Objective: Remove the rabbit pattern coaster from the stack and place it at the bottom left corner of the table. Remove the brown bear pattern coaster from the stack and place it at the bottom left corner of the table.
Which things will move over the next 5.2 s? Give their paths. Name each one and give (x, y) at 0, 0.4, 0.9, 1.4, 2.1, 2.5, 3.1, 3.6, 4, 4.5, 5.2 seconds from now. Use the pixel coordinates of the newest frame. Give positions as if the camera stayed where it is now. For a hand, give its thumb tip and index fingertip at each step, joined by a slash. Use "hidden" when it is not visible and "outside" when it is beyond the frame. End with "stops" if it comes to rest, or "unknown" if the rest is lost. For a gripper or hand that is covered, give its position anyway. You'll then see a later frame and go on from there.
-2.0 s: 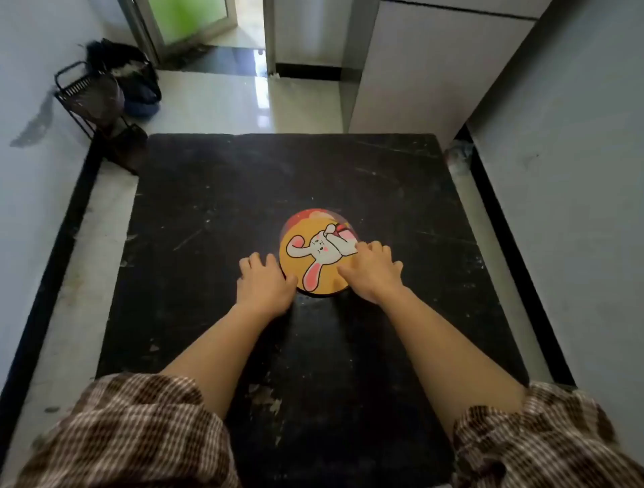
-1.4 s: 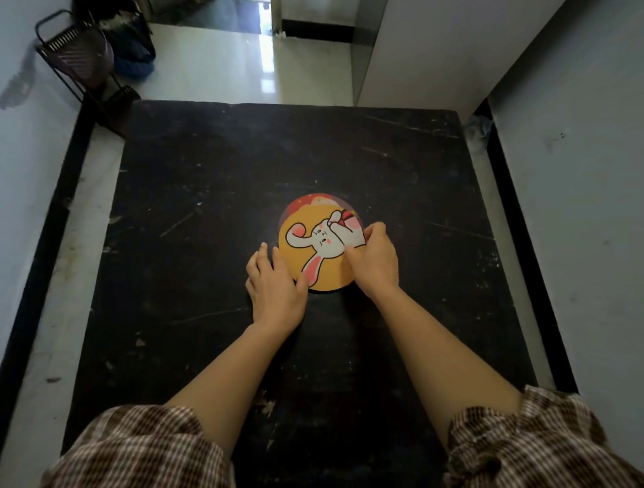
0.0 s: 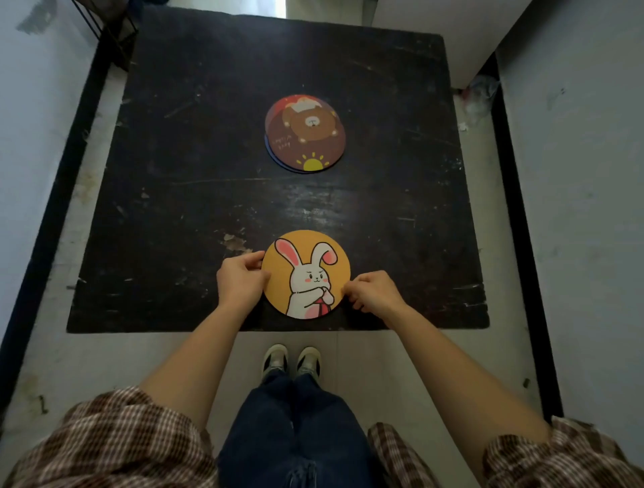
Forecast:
yellow rabbit coaster: (307, 274) (304, 282) (303, 283) (303, 284) (298, 285) stops
brown bear coaster with sun: (306, 134) (306, 134) (306, 134) (306, 134) (306, 134) (306, 134) (306, 134) (306, 134) (306, 134) (310, 136) (335, 129)
left hand: (266, 271)/(261, 252) (263, 276)/(260, 255) (262, 274)/(258, 257) (270, 266)/(268, 245) (436, 232)/(421, 218) (487, 231)/(464, 223) (428, 156)/(405, 157) (376, 141)/(353, 147) (336, 141)/(317, 157) (322, 158)/(310, 180) (337, 158)/(329, 166)
right hand: (343, 288)/(345, 298) (342, 303)/(351, 310) (338, 306)/(348, 310) (340, 292)/(352, 298) (477, 249)/(485, 229) (520, 233)/(517, 209) (452, 151)/(444, 132) (396, 125)/(380, 108) (354, 108)/(337, 96) (317, 113)/(309, 105) (340, 96)/(346, 96)

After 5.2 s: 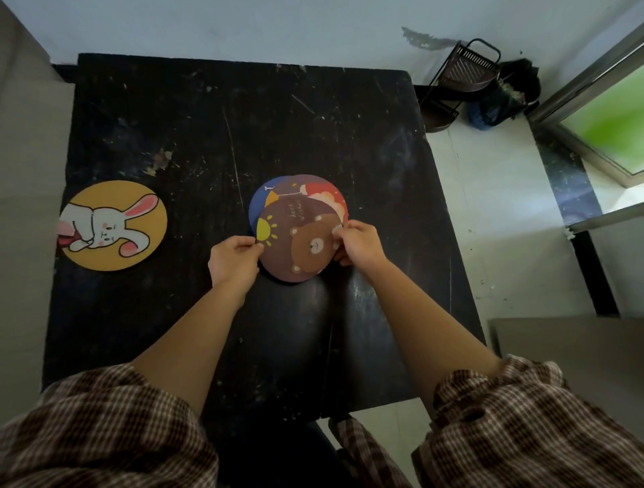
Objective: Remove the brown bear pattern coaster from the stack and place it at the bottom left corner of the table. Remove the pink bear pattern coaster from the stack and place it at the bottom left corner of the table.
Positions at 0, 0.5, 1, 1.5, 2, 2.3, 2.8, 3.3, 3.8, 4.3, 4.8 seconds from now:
brown bear coaster with sun: (299, 238) (316, 317) (309, 359) (311, 366) stops
left hand: (259, 243)/(254, 238) (277, 313)/(270, 293) (268, 340)/(272, 324) (262, 349)/(272, 328) (270, 353)/(279, 328) (269, 354)/(276, 328) (273, 355)/(280, 324) (358, 342)/(347, 310) (480, 331)/(459, 303) (468, 246)/(444, 231) (436, 223)/(405, 219)
right hand: (337, 236)/(334, 241) (350, 343)/(346, 337) (341, 385)/(339, 404) (341, 397)/(336, 422) (339, 400)/(335, 423) (338, 398)/(333, 422) (336, 397)/(345, 416) (402, 361)/(414, 378) (509, 340)/(515, 321) (492, 255)/(493, 229) (458, 209)/(447, 186)

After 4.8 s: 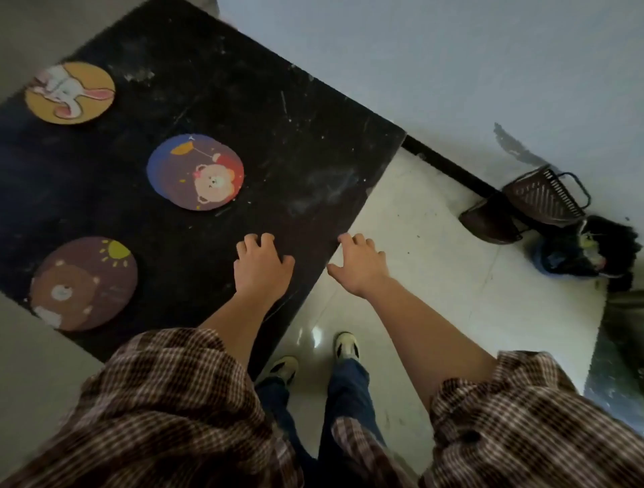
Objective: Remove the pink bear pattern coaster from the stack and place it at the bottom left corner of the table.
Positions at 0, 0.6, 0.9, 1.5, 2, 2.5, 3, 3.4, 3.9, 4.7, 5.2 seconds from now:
pink bear coaster with balloon: (200, 173) (200, 173) (200, 173) (203, 176) (208, 175) (267, 203) (297, 224) (302, 228) stops
left hand: (286, 253)/(267, 232) (274, 241)/(247, 233) (237, 215)/(210, 211) (209, 200)/(176, 209) (204, 195)/(178, 198) (243, 223)/(226, 212) (282, 253)/(267, 257) (290, 259)/(275, 259) (288, 262)/(272, 259) (286, 243)/(267, 239) (320, 175)/(305, 176)
right hand: (328, 261)/(340, 237) (306, 228)/(303, 203) (264, 200)/(262, 176) (226, 159)/(234, 151) (231, 157)/(230, 146) (298, 187)/(301, 192) (328, 207)/(337, 214) (330, 213)/(341, 216) (327, 218)/(339, 219) (325, 207)/(340, 203) (344, 157)/(336, 145)

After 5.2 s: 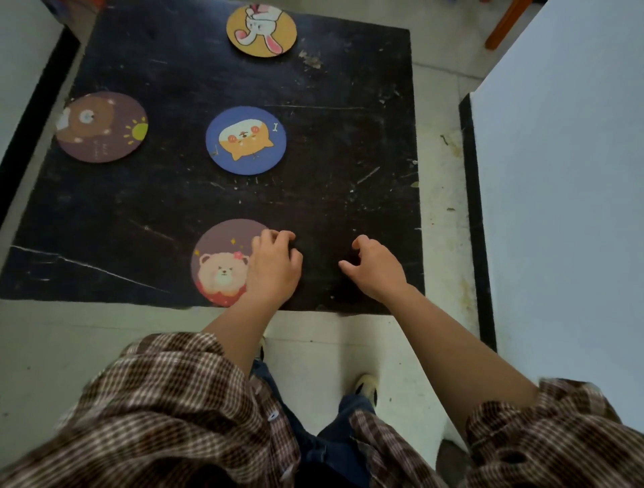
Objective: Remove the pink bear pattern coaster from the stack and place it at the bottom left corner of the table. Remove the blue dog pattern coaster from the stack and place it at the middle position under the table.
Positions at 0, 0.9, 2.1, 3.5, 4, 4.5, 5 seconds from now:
blue dog coaster: (245, 140) (245, 140) (245, 140) (280, 139) (344, 138) (380, 141) (379, 147)
left hand: (294, 246)/(291, 234) (352, 227)/(334, 220) (322, 161)/(296, 174) (269, 160)/(260, 157) (326, 151)/(319, 162) (391, 163)/(380, 167) (387, 171)/(373, 174)
right hand: (339, 261)/(352, 246) (384, 224)/(379, 194) (319, 129)/(294, 114) (275, 110)/(278, 111) (330, 110)/(325, 115) (374, 112)/(364, 117) (376, 116)/(377, 115)

